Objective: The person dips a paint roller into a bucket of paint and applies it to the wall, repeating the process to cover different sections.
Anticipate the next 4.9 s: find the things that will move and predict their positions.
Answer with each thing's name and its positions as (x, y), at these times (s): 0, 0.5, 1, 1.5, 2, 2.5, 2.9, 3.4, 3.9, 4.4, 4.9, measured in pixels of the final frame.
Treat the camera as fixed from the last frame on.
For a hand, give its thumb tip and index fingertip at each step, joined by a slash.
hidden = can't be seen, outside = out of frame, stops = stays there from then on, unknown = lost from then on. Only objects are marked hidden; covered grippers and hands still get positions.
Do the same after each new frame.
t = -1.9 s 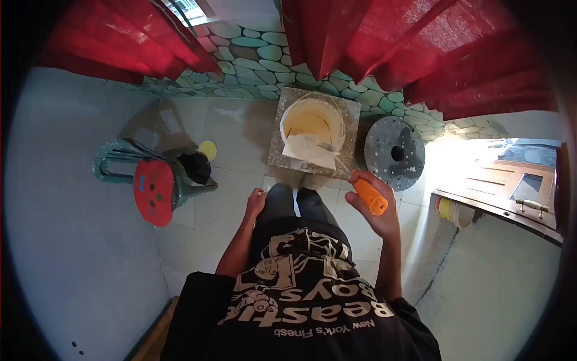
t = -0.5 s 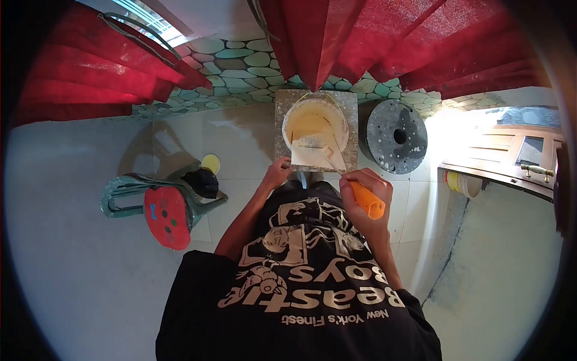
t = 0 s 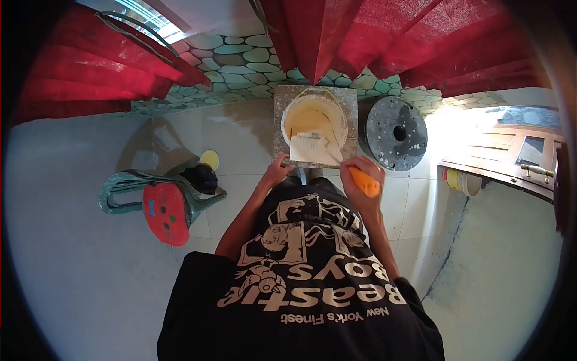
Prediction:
long paint roller with orange handle: (343, 165) (338, 151) (349, 178) (340, 157) (340, 154) (352, 169) (349, 173) (336, 163) (344, 153) (340, 153) (344, 172)
right hand: (346, 169)/(345, 168) (343, 152)/(343, 152) (355, 188)/(354, 186) (346, 162)/(345, 161) (346, 159)/(347, 157) (359, 173)/(358, 169) (353, 182)/(352, 179) (340, 169)/(337, 166) (351, 159)/(350, 154) (345, 162)/(344, 157) (351, 184)/(349, 180)

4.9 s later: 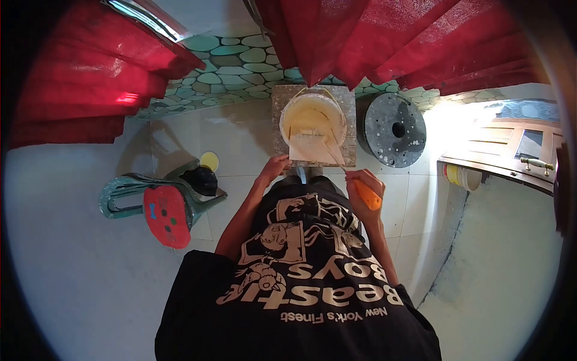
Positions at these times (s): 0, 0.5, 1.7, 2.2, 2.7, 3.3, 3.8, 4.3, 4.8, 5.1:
long paint roller with orange handle: (343, 170) (343, 160) (349, 159) (356, 175) (355, 163) (361, 186) (346, 213) (393, 228) (371, 278) (362, 290)
left hand: (288, 161)/(287, 157) (288, 162)/(287, 157) (288, 161)/(288, 157) (288, 159)/(287, 156) (288, 163)/(289, 158) (289, 177)/(284, 166) (276, 186)/(275, 185) (292, 188)/(288, 188) (357, 217)/(354, 212) (382, 240)/(379, 236)
right hand: (351, 181)/(349, 178) (350, 170)/(349, 164) (357, 165)/(356, 162) (371, 193)/(370, 190) (364, 172)/(361, 169) (367, 201)/(368, 198) (357, 265)/(351, 247) (352, 291)/(364, 277) (343, 288)/(340, 287) (345, 290)/(341, 289)

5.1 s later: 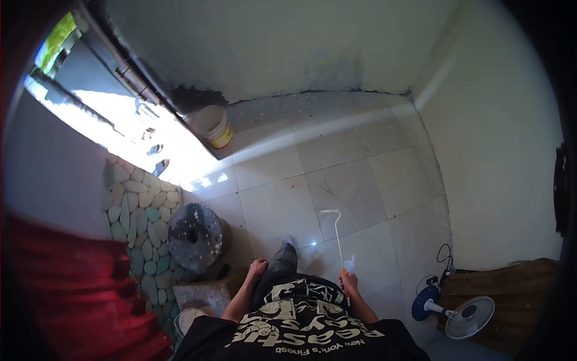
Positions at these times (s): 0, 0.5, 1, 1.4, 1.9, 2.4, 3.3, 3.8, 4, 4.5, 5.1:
long paint roller with orange handle: (340, 248) (363, 204) (378, 138) (380, 92) (379, 64) (380, 64) (373, 71) (372, 74) (375, 73) stops
left hand: (264, 262)/(264, 261) (285, 199)/(285, 203) (303, 174)/(301, 175) (321, 138)/(318, 140) (328, 103)/(327, 106) (362, 100)/(355, 103) (373, 111)/(366, 112) stops
right hand: (338, 275)/(338, 279) (360, 224)/(357, 238) (380, 160)/(379, 168) (383, 107)/(382, 109) (383, 72)/(383, 75) (383, 69)/(385, 71) (375, 76)/(377, 77) (375, 78)/(375, 79) (378, 77)/(378, 78) (378, 80)/(378, 81) (380, 83)/(381, 84)

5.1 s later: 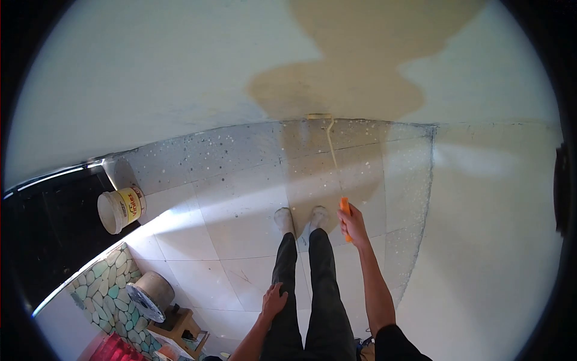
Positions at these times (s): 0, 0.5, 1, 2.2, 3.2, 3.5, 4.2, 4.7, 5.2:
long paint roller with orange handle: (338, 175) (332, 170) (329, 164) (331, 167) (335, 179) (338, 187) (331, 174) (353, 187) (355, 189)
right hand: (337, 210)/(340, 213) (329, 197)/(331, 199) (324, 184)/(326, 187) (326, 189)/(328, 191) (333, 215)/(332, 208) (334, 234)/(334, 226) (326, 204)/(327, 201) (349, 238)/(348, 226) (352, 247)/(352, 234)

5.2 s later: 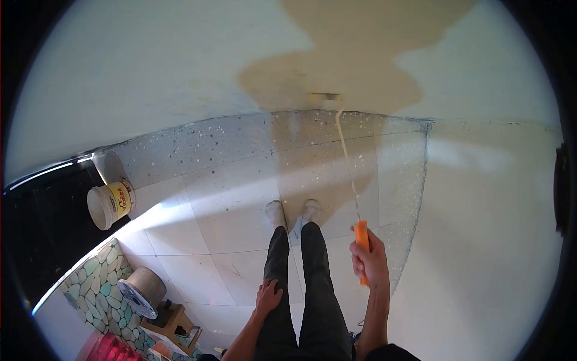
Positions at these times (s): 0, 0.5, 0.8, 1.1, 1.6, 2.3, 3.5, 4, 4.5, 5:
long paint roller with orange handle: (352, 182) (334, 167) (339, 178) (322, 159) (327, 168) (310, 153) (317, 158) (337, 173) (332, 158) (335, 163)
right hand: (349, 242)/(348, 229) (332, 205)/(331, 197) (336, 230)/(335, 219) (320, 187)/(320, 182) (324, 205)/(325, 201) (307, 178)/(306, 173) (315, 185)/(316, 179) (341, 222)/(340, 211) (333, 187)/(331, 180) (334, 195)/(332, 186)

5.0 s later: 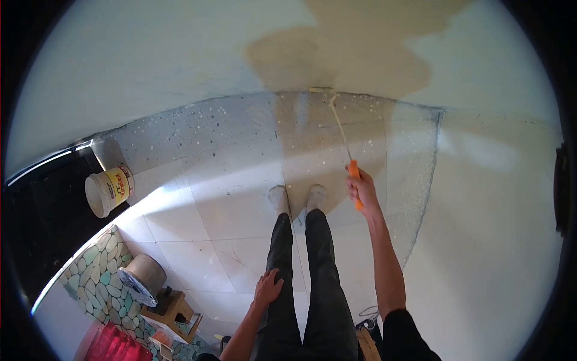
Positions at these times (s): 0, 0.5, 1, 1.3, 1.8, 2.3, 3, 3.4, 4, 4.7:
long paint roller with orange handle: (347, 146) (350, 153) (349, 158) (335, 142) (357, 170) (339, 160) (318, 146) (332, 172) (327, 171) (322, 175)
right hand: (346, 182)/(343, 172) (348, 195)/(347, 184) (347, 212)/(347, 198) (334, 176)/(333, 167) (353, 245)/(353, 226) (337, 217)/(337, 209) (318, 184)/(318, 176) (329, 249)/(329, 231) (321, 242)/(322, 222) (314, 251)/(317, 241)

